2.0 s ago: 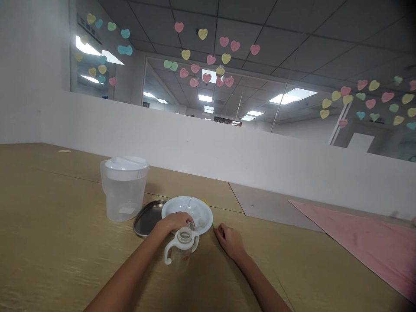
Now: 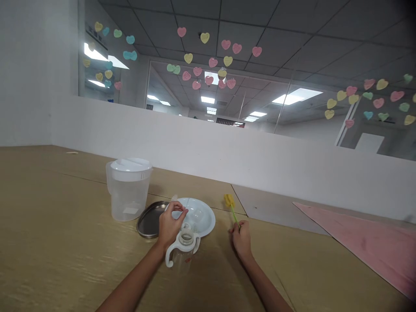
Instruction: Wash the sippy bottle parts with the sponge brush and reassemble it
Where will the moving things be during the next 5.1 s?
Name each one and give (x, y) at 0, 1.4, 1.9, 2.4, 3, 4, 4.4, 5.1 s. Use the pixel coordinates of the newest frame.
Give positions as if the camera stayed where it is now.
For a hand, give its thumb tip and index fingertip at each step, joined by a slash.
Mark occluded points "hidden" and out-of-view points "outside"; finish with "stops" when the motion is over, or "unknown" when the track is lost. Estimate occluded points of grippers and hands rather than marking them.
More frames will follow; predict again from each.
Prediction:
yellow sponge brush with green handle: (233, 214) (208, 212) (211, 210) (214, 216) (205, 226) (207, 225) (206, 223) (200, 218)
clear spout with weighted straw: (176, 203) (159, 194) (156, 206) (154, 210) (152, 216) stops
left hand: (186, 209)/(183, 208) (163, 202)/(165, 196) (155, 210)/(155, 201) (170, 207)/(171, 201) (183, 219)/(184, 208) (182, 223)/(188, 214) (185, 222)/(188, 215) (184, 223)/(190, 224)
right hand: (237, 223)/(236, 224) (222, 233)/(215, 222) (224, 231)/(219, 221) (225, 228)/(221, 222) (222, 230)/(215, 228) (223, 232)/(216, 229) (219, 230)/(214, 227) (210, 227)/(205, 222)

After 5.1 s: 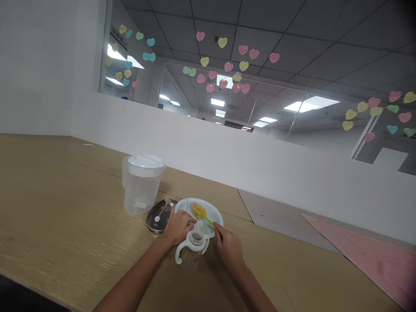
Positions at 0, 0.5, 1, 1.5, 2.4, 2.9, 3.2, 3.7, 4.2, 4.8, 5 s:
clear sippy bottle with white handles: (193, 251) (193, 251) (193, 251) (193, 251) (193, 251) (193, 251) (193, 251) (201, 262) stops
yellow sponge brush with green handle: (207, 220) (211, 221) (214, 221) (223, 217) (222, 221) (220, 223) (218, 225) (218, 225) (218, 224) (229, 221) (229, 222)
clear dome bottle cap: hidden (186, 211) (189, 208) (170, 205) (176, 212) stops
left hand: (192, 223)/(198, 225) (189, 210)/(190, 200) (185, 210)/(187, 199) (170, 210)/(169, 200) (196, 222)/(199, 225) (197, 222)/(198, 226) (198, 223)/(200, 227) (206, 236)/(208, 236) (206, 234)/(203, 238) (201, 222)/(204, 223) (196, 219)/(202, 218)
right hand: (217, 229)/(212, 224) (224, 228)/(219, 228) (230, 232)/(226, 231) (235, 230)/(231, 229) (234, 226)/(232, 220) (243, 219)/(237, 230) (247, 218)/(240, 230) (245, 218)/(239, 230) (248, 217)/(240, 229) (260, 220)/(252, 228) (261, 223)/(253, 228)

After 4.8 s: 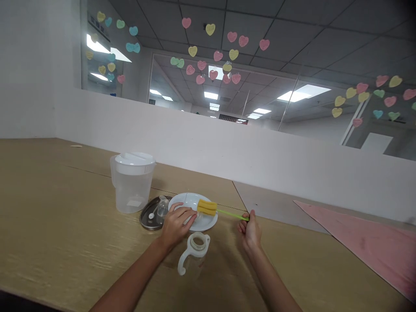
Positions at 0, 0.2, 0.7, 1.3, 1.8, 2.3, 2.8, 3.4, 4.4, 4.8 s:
small clear silicone nipple: (194, 213) (194, 208) (193, 205) (185, 205) (162, 202) (160, 209) (157, 218) stops
white screw collar ring: (186, 218) (186, 218) (186, 218) (186, 218) (186, 218) (186, 218) hidden hidden (190, 207) (192, 211)
left hand: (194, 216)/(197, 216) (189, 212)/(195, 212) (185, 210)/(190, 205) (178, 205)/(183, 201) (164, 201)/(164, 199) (164, 205)/(167, 204) (189, 217)/(190, 223) (191, 218)/(191, 227) (191, 215)/(195, 214) (191, 216)/(195, 210)
right hand: (252, 209)/(245, 217) (254, 211)/(246, 217) (248, 206)/(240, 215) (246, 209)/(241, 216) (249, 214)/(245, 220) (248, 214)/(245, 219) (247, 210)/(243, 217) (245, 210)/(240, 218) (241, 208)/(238, 217) (242, 209)/(240, 217)

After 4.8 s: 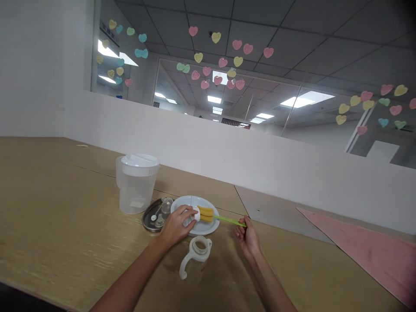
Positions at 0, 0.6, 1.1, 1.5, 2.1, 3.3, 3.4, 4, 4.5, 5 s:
white screw collar ring: (196, 215) (193, 214) hidden hidden hidden hidden hidden hidden hidden (160, 219)
left hand: (194, 219)/(198, 213) (191, 217)/(196, 207) (167, 208)/(165, 203) (166, 207)/(166, 207) (164, 212)/(168, 212) (165, 213)/(170, 209) (165, 213)/(170, 210) (169, 213)/(167, 214) (168, 209)/(164, 209) (208, 251)/(211, 240)

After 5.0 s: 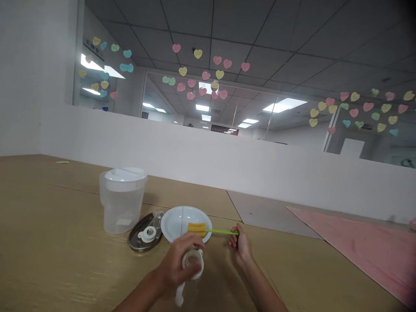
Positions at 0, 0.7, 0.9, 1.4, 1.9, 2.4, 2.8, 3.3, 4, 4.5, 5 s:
clear sippy bottle with white handles: (190, 270) (213, 268) (201, 250) (168, 220) (173, 225) (174, 224) (171, 222) (173, 224) (159, 214) (198, 262) (199, 258)
yellow sponge brush with green handle: (212, 231) (212, 231) (214, 226) (212, 220) (212, 226) (206, 226) (202, 225) (200, 226) (231, 213) (214, 237) (213, 238)
left hand: (198, 262)/(202, 250) (213, 283)/(213, 242) (200, 258)/(198, 233) (171, 225)/(175, 209) (170, 230)/(188, 221) (175, 229)/(191, 223) (173, 228)/(190, 221) (178, 230)/(193, 223) (163, 221)/(167, 205) (200, 280)/(200, 242) (202, 274)/(203, 239)
right hand: (237, 221)/(234, 231) (236, 221)/(234, 231) (240, 220)/(236, 229) (237, 215)/(234, 225) (238, 216)/(236, 227) (233, 218)/(224, 225) (230, 219)/(218, 226) (223, 221)/(216, 234) (246, 221)/(243, 234) (219, 235)/(221, 249) (218, 238)/(220, 248)

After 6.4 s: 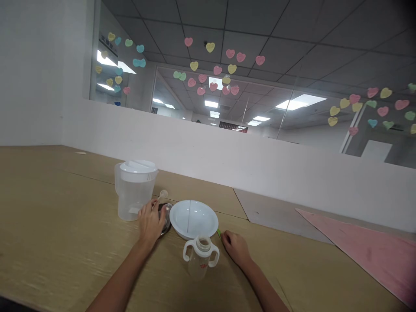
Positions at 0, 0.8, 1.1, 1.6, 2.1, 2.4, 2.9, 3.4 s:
clear spout with weighted straw: (161, 197) (172, 212) (178, 212) (177, 222) (178, 220) (181, 214) stops
thin wire straw brush: (189, 216) (189, 216) (189, 216) (189, 216) (190, 212) (198, 206) (196, 184) (194, 185)
left hand: (165, 207)/(162, 202) (179, 218)/(182, 204) (182, 220)/(184, 210) (183, 220)/(184, 222) (183, 218)/(184, 217) stops
right hand: (223, 234)/(225, 243) (224, 235)/(226, 244) (223, 235)/(225, 244) (212, 209)/(212, 216) (191, 225)/(188, 227) (199, 211)/(192, 206) (188, 201)/(190, 200) (187, 204)/(186, 203)

